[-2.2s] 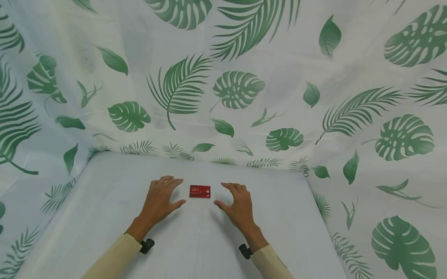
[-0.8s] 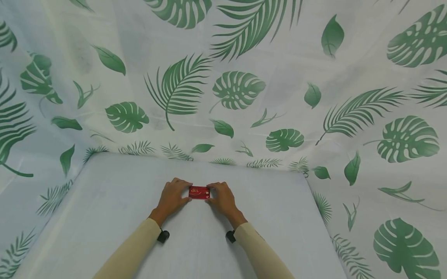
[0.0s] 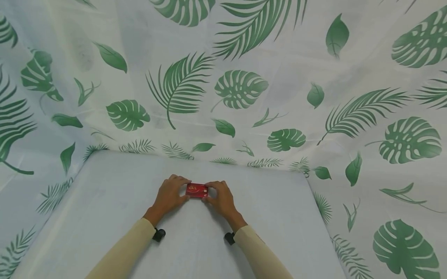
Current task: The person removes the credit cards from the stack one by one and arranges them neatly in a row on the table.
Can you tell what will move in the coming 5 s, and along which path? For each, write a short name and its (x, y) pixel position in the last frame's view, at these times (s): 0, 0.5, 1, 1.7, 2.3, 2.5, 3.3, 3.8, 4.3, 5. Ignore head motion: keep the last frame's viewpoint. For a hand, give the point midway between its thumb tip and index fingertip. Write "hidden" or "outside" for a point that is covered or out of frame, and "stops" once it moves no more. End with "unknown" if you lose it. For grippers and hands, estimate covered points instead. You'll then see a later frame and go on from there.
red VIP card: (197, 191) (189, 193) (178, 197) (162, 198) (148, 201) (144, 202) (126, 205) (121, 208) (121, 209) (120, 211)
left hand: (198, 188) (190, 191) (179, 194) (162, 197) (148, 198) (144, 199) (128, 202) (124, 206) (124, 206) (134, 199)
right hand: (212, 191) (205, 193) (194, 195) (178, 197) (164, 199) (160, 200) (144, 205) (139, 207) (139, 208) (149, 200)

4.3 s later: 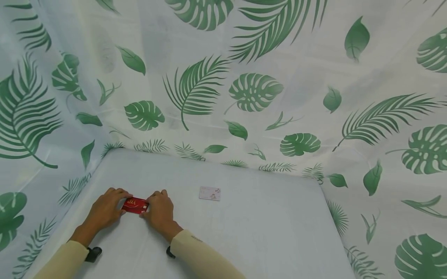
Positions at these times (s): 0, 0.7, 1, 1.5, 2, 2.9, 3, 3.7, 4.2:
red VIP card: (135, 205) (135, 215) stops
left hand: (137, 203) (147, 197) (159, 192) (178, 190) (191, 189) (207, 191) (208, 191) stops
right hand: (151, 207) (161, 199) (173, 195) (196, 193) (214, 193) (226, 195) stops

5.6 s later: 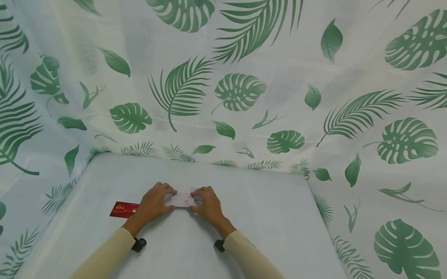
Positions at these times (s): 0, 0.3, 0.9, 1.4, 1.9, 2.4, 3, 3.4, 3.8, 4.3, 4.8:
pale pink floral card: (182, 200) (175, 203) (163, 208) (157, 211) (152, 213) (151, 214) stops
left hand: (184, 199) (177, 202) (166, 207) (159, 210) (155, 211) (154, 212) (155, 210) (166, 203) (179, 199) (189, 196) (197, 195)
right hand: (197, 200) (190, 203) (180, 209) (174, 212) (169, 214) (168, 214) (172, 211) (182, 203) (196, 200) (209, 198) (215, 196)

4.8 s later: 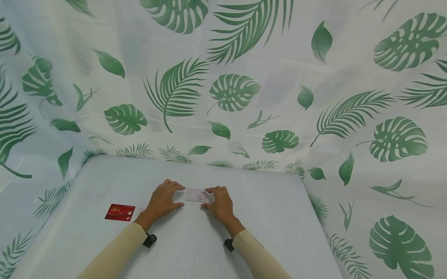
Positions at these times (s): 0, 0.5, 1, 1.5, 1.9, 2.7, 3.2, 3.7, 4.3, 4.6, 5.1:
pale pink floral card: (196, 195) (196, 195) (196, 195) (196, 195) (196, 194) (195, 196) (191, 200) (187, 205) (183, 211) (181, 213) (177, 214)
left hand: (193, 195) (196, 194) (197, 194) (198, 193) (198, 193) (197, 196) (194, 200) (189, 204) (185, 210) (183, 212) (180, 213)
right hand: (211, 197) (212, 196) (211, 195) (211, 195) (210, 194) (209, 196) (205, 200) (201, 206) (197, 212) (196, 213) (192, 215)

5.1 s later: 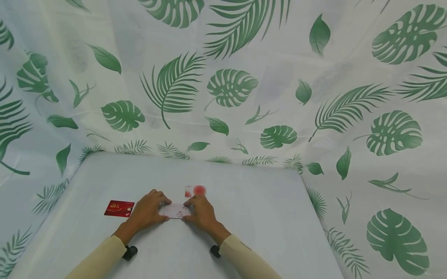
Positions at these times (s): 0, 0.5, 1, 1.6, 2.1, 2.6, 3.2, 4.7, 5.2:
left hand: (179, 210) (178, 211) (179, 209) (190, 199) (195, 194) (196, 191) (198, 191) (201, 192) (201, 196)
right hand: (192, 211) (191, 212) (193, 209) (203, 200) (209, 194) (211, 191) (210, 192) (211, 193) (212, 196)

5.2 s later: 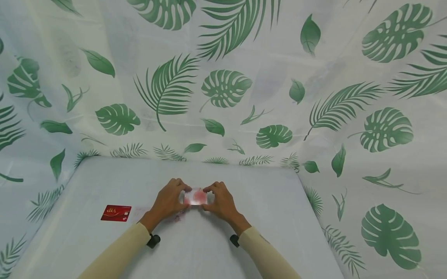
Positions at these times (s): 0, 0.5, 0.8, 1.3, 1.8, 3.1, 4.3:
white card with red circles: (196, 198) (198, 203) (199, 207) (201, 210) stops
left hand: (198, 197) (200, 202) (201, 207) (203, 210) (205, 211) (203, 203) (195, 194)
right hand: (210, 197) (212, 203) (213, 207) (215, 210) (217, 212) (216, 203) (206, 193)

